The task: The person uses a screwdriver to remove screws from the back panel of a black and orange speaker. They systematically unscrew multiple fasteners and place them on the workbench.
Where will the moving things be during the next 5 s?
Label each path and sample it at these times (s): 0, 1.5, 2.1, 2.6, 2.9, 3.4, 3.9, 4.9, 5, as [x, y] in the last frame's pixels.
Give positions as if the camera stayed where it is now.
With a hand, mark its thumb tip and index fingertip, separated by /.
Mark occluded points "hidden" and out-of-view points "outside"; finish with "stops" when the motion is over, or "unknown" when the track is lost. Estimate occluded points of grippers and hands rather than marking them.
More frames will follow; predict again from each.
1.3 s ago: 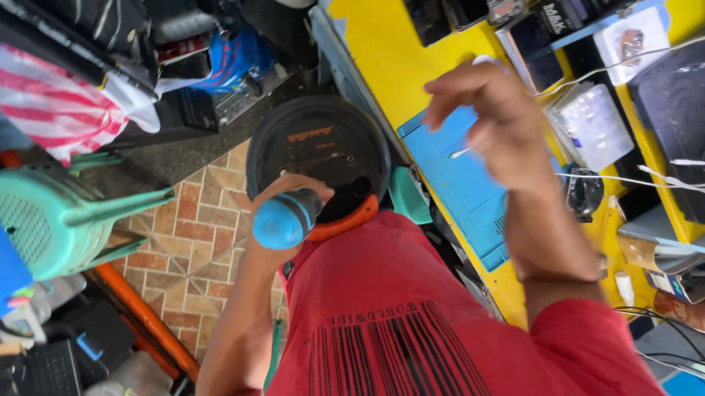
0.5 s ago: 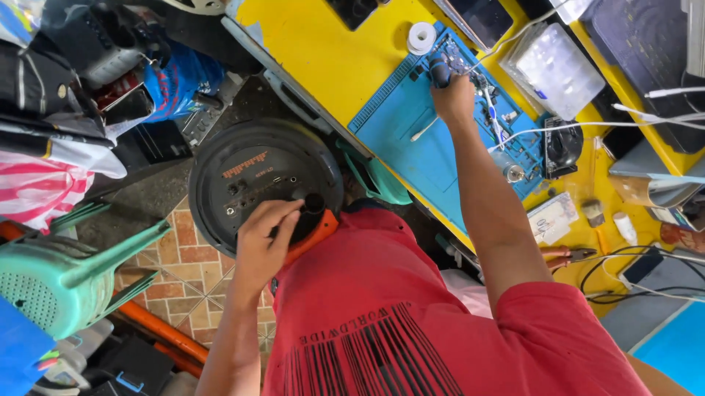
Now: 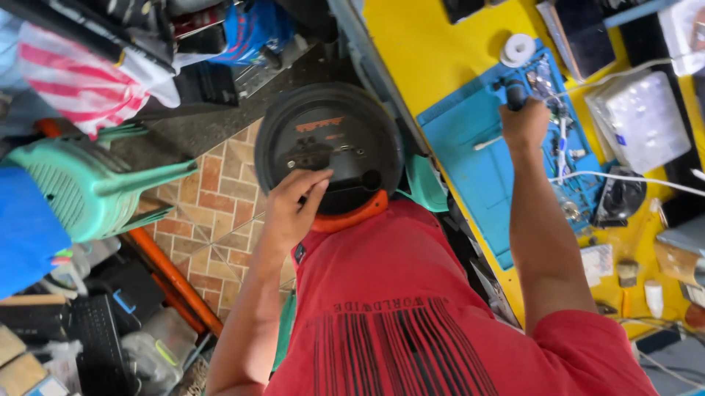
blue and black screwdriver: [517, 97] [486, 218] [466, 201] [315, 114] [317, 117] [310, 130] [287, 111] [273, 103] [267, 100]
left hand: [323, 181]/[332, 171] [328, 205]/[328, 196] [322, 198]/[318, 193] [286, 135]/[282, 130] [282, 131]/[288, 110] [275, 133]/[288, 114] [278, 131]/[290, 122] [278, 129]/[288, 116] [278, 127]/[280, 130]
right hand: [508, 107]/[519, 108] [452, 299]/[430, 225] [367, 224]/[388, 183] [256, 161]/[221, 99] [253, 157]/[219, 119] [281, 166]/[236, 151] [221, 179]/[262, 69] [213, 154]/[271, 91] [281, 143]/[206, 134]

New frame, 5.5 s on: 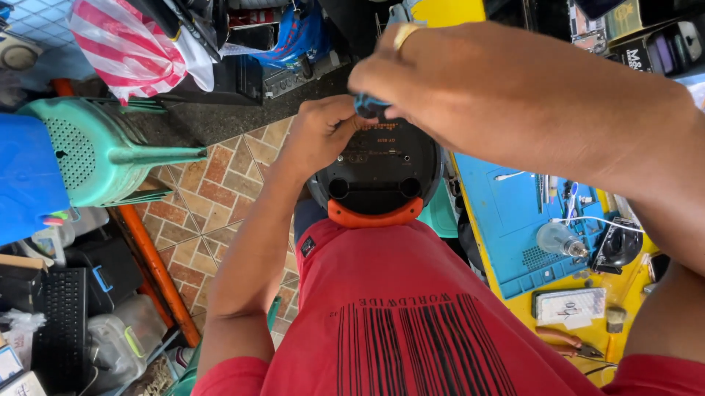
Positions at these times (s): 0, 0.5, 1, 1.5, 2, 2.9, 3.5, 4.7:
right hand: [431, 113]/[404, 109] [375, 119]/[416, 78] [358, 119]/[445, 77] [344, 109]/[423, 82] [395, 129]/[388, 103] [399, 138]/[382, 106] [354, 140]/[405, 103] [358, 124]/[398, 96]

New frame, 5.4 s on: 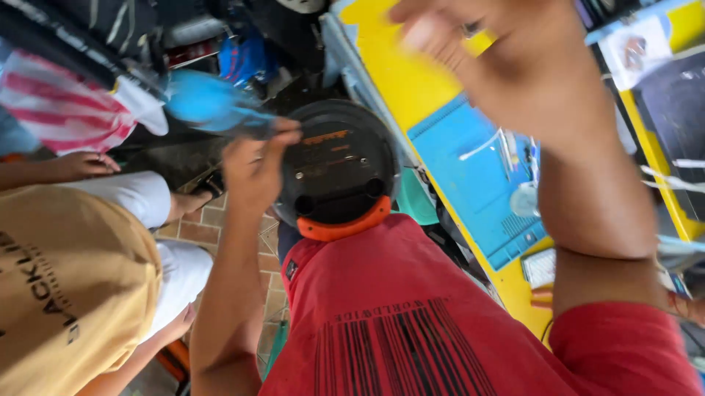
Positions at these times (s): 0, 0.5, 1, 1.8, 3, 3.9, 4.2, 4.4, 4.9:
blue and black screwdriver: [229, 113] [316, 159] [297, 170] [407, 152] [425, 142] [408, 154] [370, 176] [343, 178] [328, 181]
left hand: [282, 133]/[297, 135] [305, 211]/[308, 197] [290, 226]/[277, 204] [383, 202]/[385, 194] [303, 204]/[304, 197] [309, 203]/[308, 196] [304, 199]/[302, 193] [300, 192]/[295, 186] [285, 196]/[299, 188]
right hand: [409, 33]/[401, 25] [496, 120]/[490, 117] [486, 107]/[489, 115] [382, 198]/[382, 199] [443, 145]/[469, 107] [417, 164]/[437, 127] [375, 210]/[365, 180] [338, 221]/[312, 197] [310, 228]/[281, 223]

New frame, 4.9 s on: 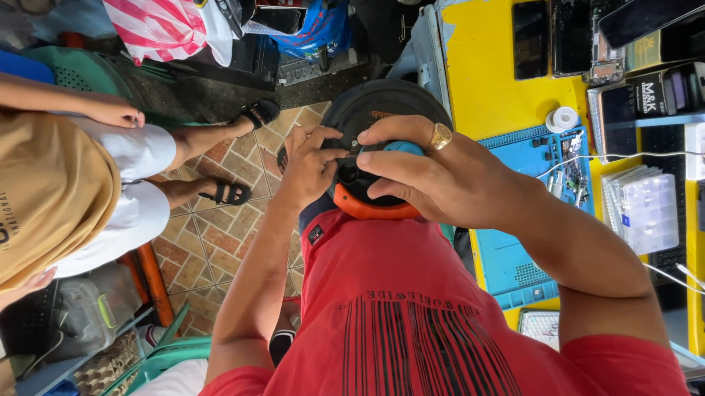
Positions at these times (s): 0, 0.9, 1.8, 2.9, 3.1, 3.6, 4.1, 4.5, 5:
blue and black screwdriver: [391, 154] [366, 164] [362, 153] [366, 163] [364, 163] [362, 159] [371, 162] hidden hidden
left hand: [332, 159]/[348, 156] [361, 159]/[365, 157] [349, 160]/[346, 173] [364, 165]/[368, 159] [362, 160]/[365, 164] [363, 165]/[367, 158] [356, 164]/[362, 166] [354, 160]/[349, 168] [359, 167]/[363, 165]
right hand: [375, 185]/[366, 162] [338, 192]/[395, 150] [399, 158]/[341, 168] [393, 200]/[409, 167] [361, 200]/[416, 163] [419, 177]/[363, 162] [387, 166]/[379, 158] [391, 169]/[350, 164] [359, 205]/[403, 181]

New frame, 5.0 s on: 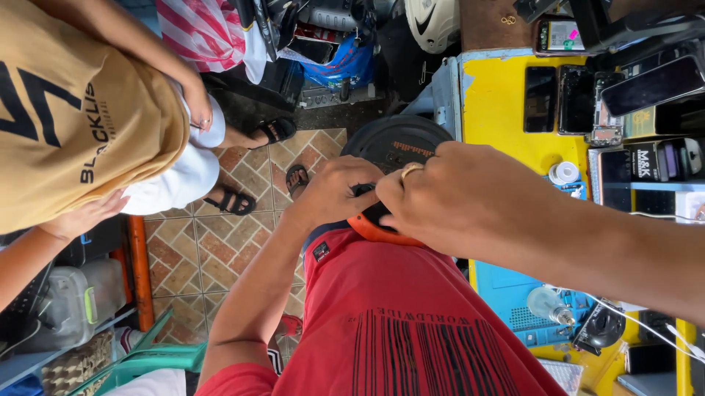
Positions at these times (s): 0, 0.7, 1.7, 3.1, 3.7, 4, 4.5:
blue and black screwdriver: hidden hidden hidden [593, 290] [588, 272] [574, 266] [574, 266]
round black speaker with orange handle: [399, 178] [399, 178] [399, 178] [419, 180] [423, 178] [420, 177] [413, 172]
left hand: [384, 189]/[388, 188] [385, 188]/[370, 198] [379, 185]/[387, 185] [370, 169]/[375, 165] [380, 168]/[392, 167] [377, 167]/[391, 164] [372, 166]/[382, 157]
right hand: [387, 222]/[431, 204] [404, 184]/[427, 208] [408, 197]/[406, 211] [577, 318]/[577, 319] [564, 285]/[578, 288] [575, 250]/[583, 254] [542, 206]/[549, 201]

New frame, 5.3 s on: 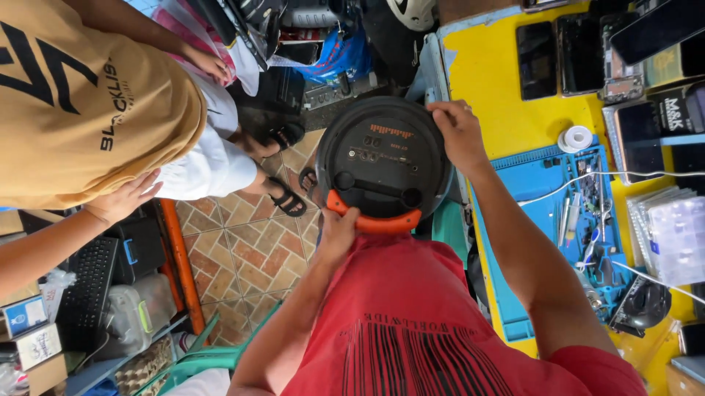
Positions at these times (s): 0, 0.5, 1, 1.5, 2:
round black speaker with orange handle: [384, 163] [367, 158] [388, 175] [386, 160] [383, 161]
left hand: [359, 210]/[343, 210] [323, 155]/[323, 135] [380, 120]/[400, 122] [376, 124]/[388, 91] [330, 161]/[326, 143]
right hand: [437, 108]/[429, 105] [462, 154]/[455, 144] [447, 192]/[452, 192] [452, 175]/[445, 169] [427, 170]/[419, 158]

